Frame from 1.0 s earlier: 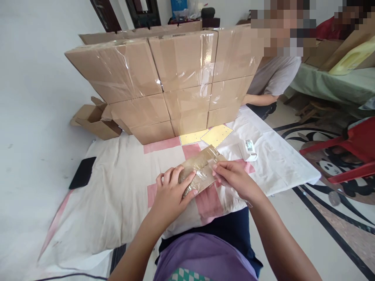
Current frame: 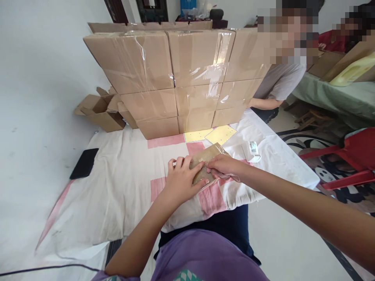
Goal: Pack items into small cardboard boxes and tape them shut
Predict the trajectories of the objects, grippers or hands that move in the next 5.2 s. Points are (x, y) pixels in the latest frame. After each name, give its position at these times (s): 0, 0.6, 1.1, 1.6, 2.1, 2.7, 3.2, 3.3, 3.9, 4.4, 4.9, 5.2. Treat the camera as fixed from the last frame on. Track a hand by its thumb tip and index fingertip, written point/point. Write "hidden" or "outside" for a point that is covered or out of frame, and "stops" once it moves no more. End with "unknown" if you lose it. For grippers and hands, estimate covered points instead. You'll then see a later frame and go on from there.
small taped cardboard box: (206, 165) (209, 166) (212, 168) (219, 169) (217, 167) (256, 197) (325, 166) (301, 140) (222, 117) hidden hidden hidden
small cardboard box with torn flap: (98, 112) (98, 112) (98, 112) (98, 112) (98, 112) (98, 112) (98, 112) (98, 112) (98, 112) (96, 108) (97, 104) (85, 113)
right hand: (206, 167)/(209, 170) (214, 179)/(226, 188) (216, 181)/(217, 192) (215, 186)/(221, 192) (224, 176)/(223, 146) (270, 221)/(276, 182) (307, 167)/(353, 168) (288, 147)/(327, 145) (142, 138)/(138, 133) (114, 121)/(116, 114) (109, 123)/(113, 119) (114, 134)/(117, 126)

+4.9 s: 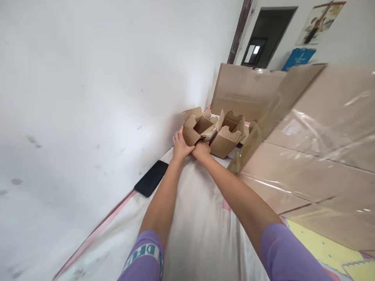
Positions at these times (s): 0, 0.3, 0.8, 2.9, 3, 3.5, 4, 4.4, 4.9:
small cardboard box with torn flap: (199, 129) (207, 147) outside hidden hidden hidden hidden hidden hidden
left hand: (195, 147)/(183, 128) (200, 174)/(180, 147) outside outside unknown
right hand: (194, 147)/(198, 144) (207, 178)/(214, 167) unknown

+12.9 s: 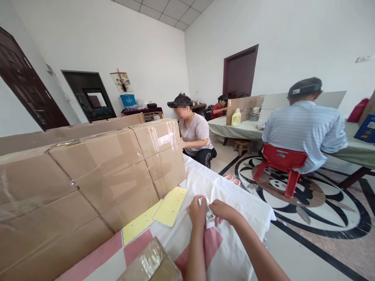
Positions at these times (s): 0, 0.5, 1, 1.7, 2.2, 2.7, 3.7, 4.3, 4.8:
left hand: (204, 199)/(205, 198) (204, 200)/(204, 197) (204, 200)/(204, 198) (204, 200)/(204, 198) (204, 201)/(203, 198) (205, 202)/(204, 199) (208, 205)/(205, 201) stops
right hand: (210, 207)/(210, 211) (209, 212)/(211, 216) (211, 216)/(217, 224) (208, 217)/(215, 220) (209, 219)/(214, 219) (211, 221)/(214, 220) (214, 229)/(218, 227) (213, 228)/(215, 237) (210, 221)/(213, 232)

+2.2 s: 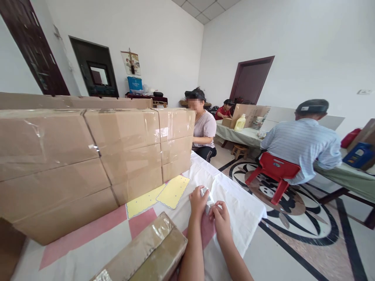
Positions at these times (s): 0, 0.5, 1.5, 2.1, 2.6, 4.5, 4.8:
right hand: (213, 205)/(216, 206) (215, 207)/(217, 206) (216, 215)/(219, 213) (214, 214)/(215, 222) (213, 207)/(212, 217) unknown

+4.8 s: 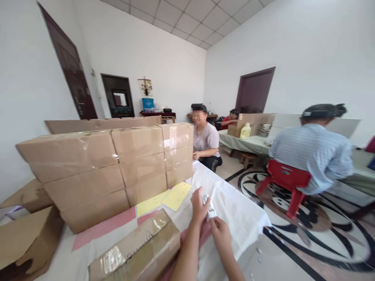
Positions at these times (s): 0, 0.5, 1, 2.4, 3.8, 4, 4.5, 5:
small cardboard box with torn flap: (138, 250) (138, 250) (138, 250) (138, 250) (146, 252) (146, 251) (148, 248) (150, 261)
left hand: (209, 199)/(206, 190) (204, 274)/(208, 270) outside outside (136, 276)/(135, 254) (136, 275)/(135, 254) (136, 275)/(136, 254) outside/(133, 256)
right hand: (210, 219)/(211, 228) (210, 278)/outside outside outside (157, 228)/(160, 226) (156, 228)/(160, 210) (155, 227)/(158, 223) (177, 258)/(171, 224)

